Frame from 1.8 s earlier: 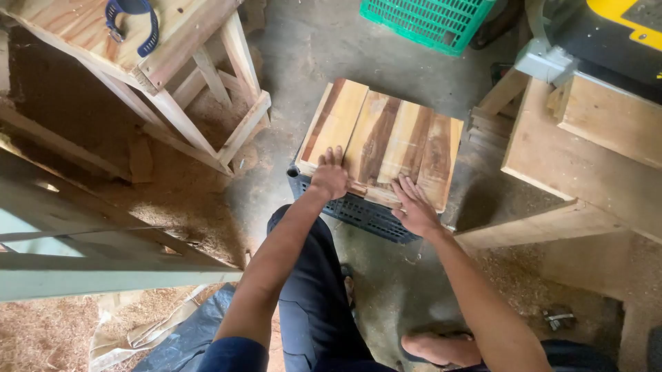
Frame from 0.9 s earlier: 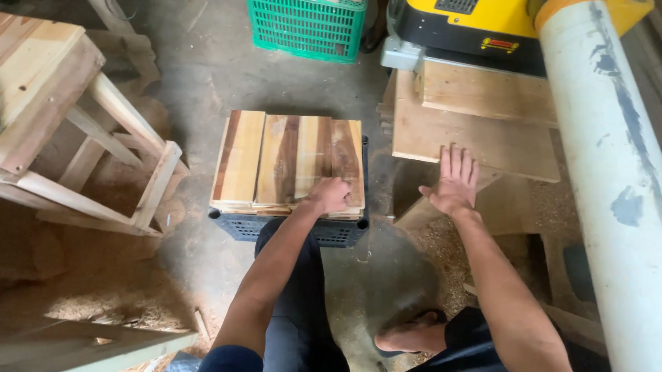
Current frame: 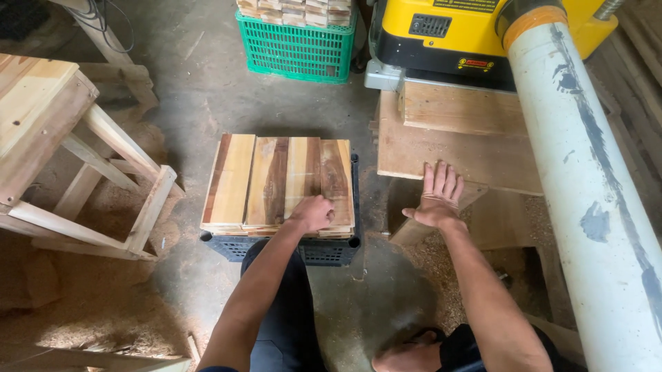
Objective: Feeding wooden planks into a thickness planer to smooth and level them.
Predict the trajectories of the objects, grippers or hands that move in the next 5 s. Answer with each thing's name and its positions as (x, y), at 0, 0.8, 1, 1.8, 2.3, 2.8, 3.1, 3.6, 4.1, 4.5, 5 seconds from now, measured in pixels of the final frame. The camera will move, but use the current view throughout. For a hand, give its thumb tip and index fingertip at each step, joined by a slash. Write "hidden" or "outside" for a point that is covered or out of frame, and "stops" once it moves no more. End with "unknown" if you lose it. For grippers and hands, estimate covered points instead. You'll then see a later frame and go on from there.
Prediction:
pale plank with brown streak and rough edge: hidden hidden hidden hidden (463, 76) (463, 76) (463, 76) (460, 85) (459, 93) (458, 101) (451, 115)
left hand: (330, 217)/(328, 221) (328, 216)/(323, 219) (328, 215)/(323, 218) (360, 198)/(362, 186) (445, 122)/(427, 96) (456, 100)/(426, 85) (473, 97)/(434, 82) (466, 108)/(436, 78) (471, 123)/(439, 80) (460, 143)/(438, 93) (450, 169)/(428, 119)
right hand: (402, 212)/(430, 164) (401, 212)/(429, 164) (401, 213)/(429, 164) (399, 202)/(428, 163) (451, 136)/(466, 130) (450, 105)/(494, 93) (446, 108)/(497, 80) (450, 107)/(495, 82) (445, 125)/(478, 102) (443, 137)/(474, 111) (432, 166)/(464, 140)

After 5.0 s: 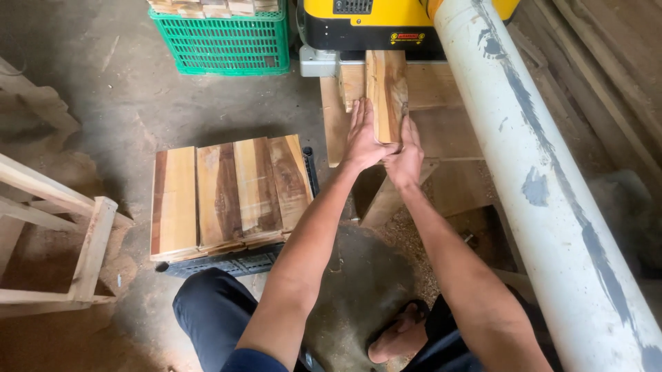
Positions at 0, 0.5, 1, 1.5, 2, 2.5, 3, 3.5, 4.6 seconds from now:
pale plank with brown streak and rough edge: (387, 95) (347, 141) (246, 183) (210, 192) (217, 189) (214, 188) (215, 195) stops
mottled dark brown plank: hidden hidden hidden hidden hidden (398, 64) (398, 64) (397, 75) (399, 89)
left hand: (398, 150)/(367, 101) (368, 203)/(330, 150) (279, 229)/(238, 194) (243, 238)/(199, 205) (243, 238)/(198, 205) (250, 239)/(205, 207) (342, 181)/(319, 150) (412, 107)/(374, 75) (409, 117)/(383, 84)
right hand: (381, 148)/(407, 117) (351, 198)/(374, 166) (270, 224)/(277, 196) (233, 237)/(242, 204) (236, 243)/(230, 211) (245, 245)/(228, 219) (393, 126)/(401, 113) (401, 107)/(428, 87) (389, 128)/(421, 90)

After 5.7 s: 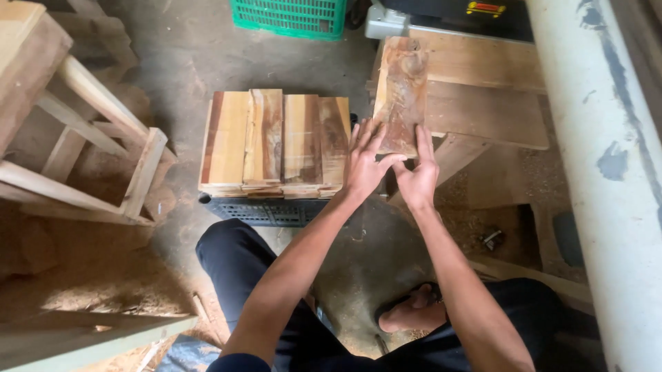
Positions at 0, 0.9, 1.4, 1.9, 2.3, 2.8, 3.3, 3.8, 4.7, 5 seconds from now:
mottled dark brown plank: (401, 97) (299, 131) stops
golden yellow plank: hidden (467, 40) (467, 40) (467, 40) (467, 40) (469, 52) (468, 54) (463, 65) (340, 137) (338, 135)
left hand: (406, 159)/(384, 125) (312, 178)/(294, 159) (317, 189)/(305, 177) (344, 183)/(333, 195) (446, 106)/(430, 73) (474, 101)/(446, 50) (472, 98)/(446, 50) (462, 111)/(438, 67) (339, 172)/(325, 147) (340, 179)/(329, 155)
right hand: (395, 159)/(419, 124) (306, 179)/(311, 153) (317, 179)/(309, 161) (350, 160)/(346, 151) (468, 84)/(515, 63) (458, 89)/(504, 51) (456, 95)/(487, 61) (454, 106)/(480, 78) (336, 183)/(356, 153) (338, 185)/(353, 156)

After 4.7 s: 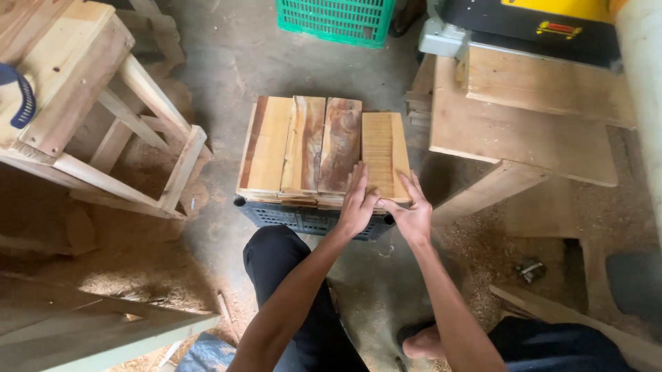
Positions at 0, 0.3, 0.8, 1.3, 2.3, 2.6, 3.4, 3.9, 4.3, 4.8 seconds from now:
left hand: (378, 190)/(366, 163) (376, 195)/(367, 170) (393, 215)/(395, 186) (381, 201)/(362, 178) (396, 207)/(391, 188) (426, 194)/(434, 179) (495, 129)/(498, 92) (492, 131)/(498, 92) (492, 129)/(498, 91) (535, 99)/(505, 79)
right hand: (376, 203)/(399, 173) (375, 203)/(393, 174) (390, 203)/(392, 174) (380, 202)/(387, 173) (490, 164)/(505, 146) (517, 137)/(543, 120) (489, 132)/(535, 104) (488, 137)/(536, 101) (489, 139)/(536, 101) (523, 99)/(580, 73)

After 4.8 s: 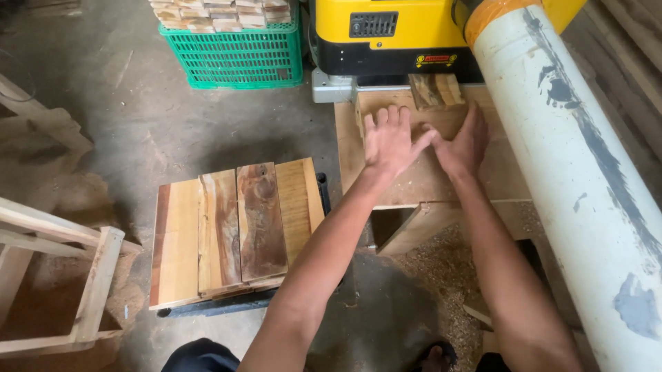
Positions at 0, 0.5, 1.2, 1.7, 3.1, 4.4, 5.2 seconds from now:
reddish brown plank with yellow patch: (435, 91) (425, 101) (424, 125) (416, 148) (299, 217) stops
left hand: (436, 137)/(404, 119) (445, 130)/(408, 86) (428, 158)/(409, 123) (419, 189)/(399, 153) (309, 260)/(302, 237) (439, 124)/(394, 101) (446, 114)/(402, 79)
right hand: (427, 135)/(471, 101) (425, 128)/(449, 97) (418, 156)/(439, 131) (412, 187)/(432, 164) (309, 267)/(314, 239) (426, 137)/(468, 100) (427, 117)/(443, 83)

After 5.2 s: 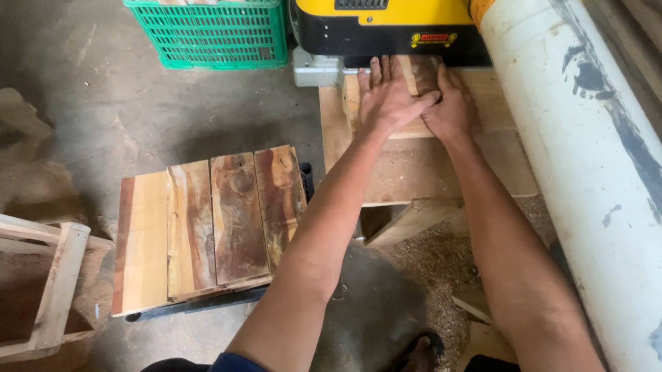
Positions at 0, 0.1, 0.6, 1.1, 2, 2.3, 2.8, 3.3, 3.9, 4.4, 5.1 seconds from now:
brown plank with diagonal grain: (417, 76) (419, 76) (419, 89) (416, 103) (311, 185) (259, 217) (240, 206) (240, 204) (238, 215) stops
plank with dark centre and pale edges: hidden hidden hidden hidden hidden hidden hidden (423, 65) (423, 65) (431, 83) (425, 96)
left hand: (443, 94)/(395, 54) (442, 98)/(395, 54) (434, 122)/(395, 82) (429, 150)/(392, 107) (314, 250)/(290, 217) (253, 250)/(242, 230) (246, 242)/(229, 227) (252, 256)/(230, 235) (300, 237)/(279, 199) (445, 129)/(404, 90) (455, 149)/(409, 86)
right hand: (422, 98)/(440, 59) (422, 97)/(435, 59) (426, 119)/(432, 88) (411, 149)/(431, 116) (312, 263)/(331, 227) (260, 265)/(270, 234) (252, 260)/(252, 232) (260, 262)/(254, 238) (372, 174)/(376, 153) (423, 118)/(487, 76) (414, 148)/(446, 98)

